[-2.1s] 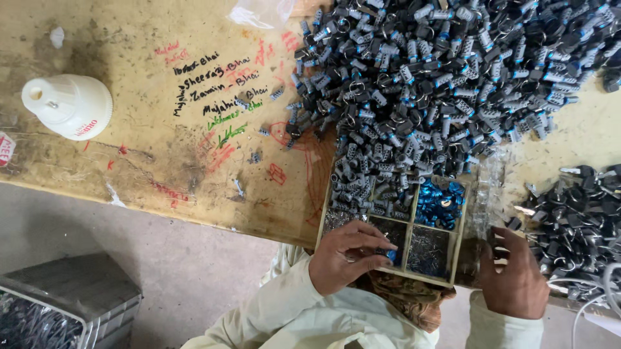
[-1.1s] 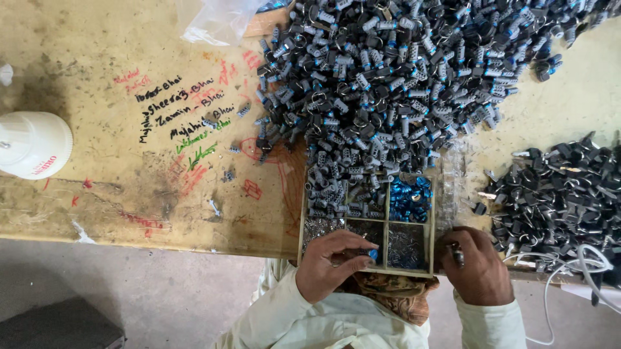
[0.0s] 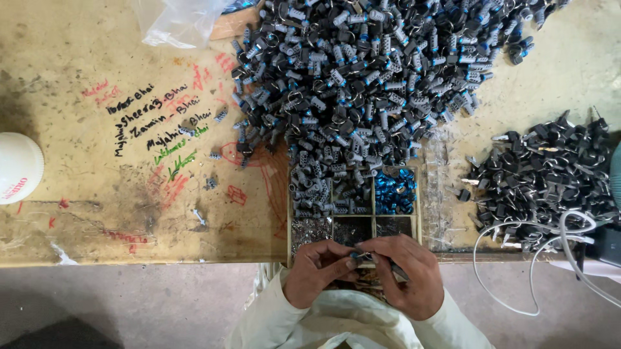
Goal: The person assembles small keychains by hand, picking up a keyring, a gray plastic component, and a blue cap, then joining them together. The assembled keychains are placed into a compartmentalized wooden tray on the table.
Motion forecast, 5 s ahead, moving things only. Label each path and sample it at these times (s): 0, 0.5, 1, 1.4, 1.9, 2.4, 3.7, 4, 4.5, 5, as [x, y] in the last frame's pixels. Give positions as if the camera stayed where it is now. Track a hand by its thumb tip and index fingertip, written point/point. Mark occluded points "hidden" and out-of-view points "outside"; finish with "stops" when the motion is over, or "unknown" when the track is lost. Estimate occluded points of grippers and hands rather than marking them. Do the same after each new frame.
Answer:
gray lock cylinder with blue cap: [353, 256] [354, 256] [349, 253] [349, 250] [345, 259] [356, 268] [369, 283] [439, 265] hidden hidden
black-headed keys on a ring: [382, 261] [383, 262] [367, 269] [372, 248] [367, 250] [373, 271] [397, 277] [419, 236] hidden hidden
left hand: [349, 262]/[351, 256] [347, 265]/[349, 259] [345, 264]/[348, 258] [345, 260]/[345, 251] [349, 266]/[344, 257] [351, 268]/[354, 268] [363, 297]/[359, 279] [339, 297]/[348, 285] [327, 249]/[323, 242] [322, 249]/[319, 243]
right hand: [379, 256]/[367, 245] [378, 259]/[364, 245] [378, 267]/[358, 250] [373, 260]/[372, 233] [373, 259]/[369, 241] [374, 270]/[372, 258] [395, 289]/[393, 273] [421, 227]/[417, 219] [368, 251]/[370, 241] [358, 253]/[354, 239]

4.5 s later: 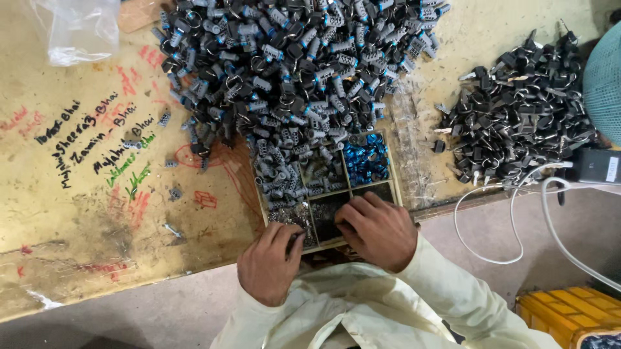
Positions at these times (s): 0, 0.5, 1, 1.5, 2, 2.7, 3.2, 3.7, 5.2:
small metal shutter piece: hidden hidden hidden [295, 236] [330, 241] [334, 244] [331, 244] [326, 237] [331, 242]
left hand: [302, 238]/[297, 232] [295, 241]/[291, 235] [294, 247]/[290, 235] [299, 256]/[297, 237] [310, 258]/[314, 245] [314, 265]/[319, 253] [314, 266]/[317, 253] [316, 256]/[311, 242] [327, 251]/[329, 240]
right hand: [344, 231]/[345, 220] [333, 236]/[326, 223] [327, 241]/[325, 231] [337, 242]/[338, 231] [350, 233]/[346, 230] [350, 240]/[348, 233] [345, 239]/[344, 230] [338, 230]/[339, 222] [354, 226]/[358, 218]

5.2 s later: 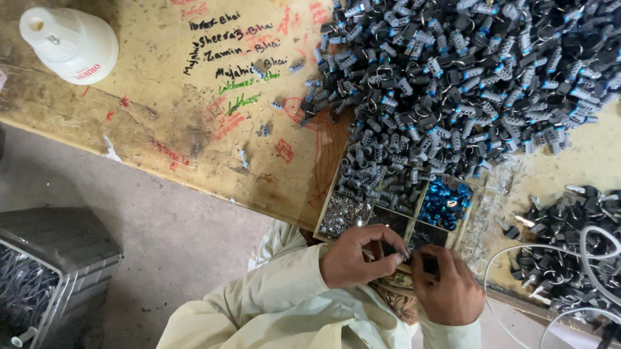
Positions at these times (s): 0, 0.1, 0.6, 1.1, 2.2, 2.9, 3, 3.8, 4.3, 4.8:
small metal shutter piece: [404, 257] [404, 254] [407, 247] [407, 244] [406, 247] [368, 258] [367, 250] [387, 258] [383, 257] hidden
left hand: [397, 261]/[401, 254] [397, 258]/[401, 251] [395, 245]/[399, 251] [396, 242]/[401, 250] [399, 250]/[400, 246] [362, 258]/[369, 256] [360, 250]/[366, 247] [382, 266]/[380, 253] [377, 266]/[374, 253] [383, 278]/[392, 260]
right hand: [418, 255]/[428, 251] [424, 254]/[433, 250] [413, 262]/[424, 256] [412, 255]/[424, 251] [411, 257]/[424, 254] [388, 271]/[392, 244] [407, 214]/[418, 205] [394, 268]/[401, 258] [395, 260]/[399, 252] [389, 275]/[404, 264]

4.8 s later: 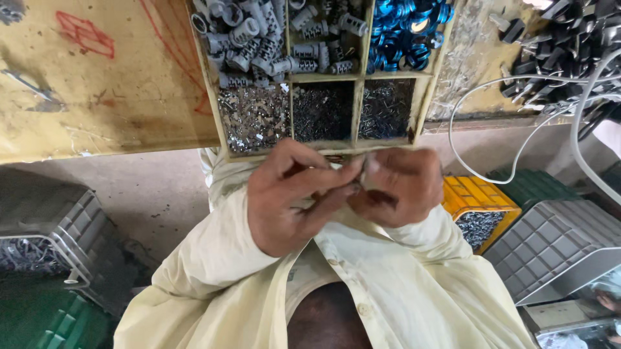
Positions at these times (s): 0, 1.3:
gray lock cylinder: [361, 176] [353, 154]
left hand: [341, 192]/[343, 169] [346, 169]/[352, 135]
right hand: [349, 176]/[364, 161] [368, 154]/[372, 140]

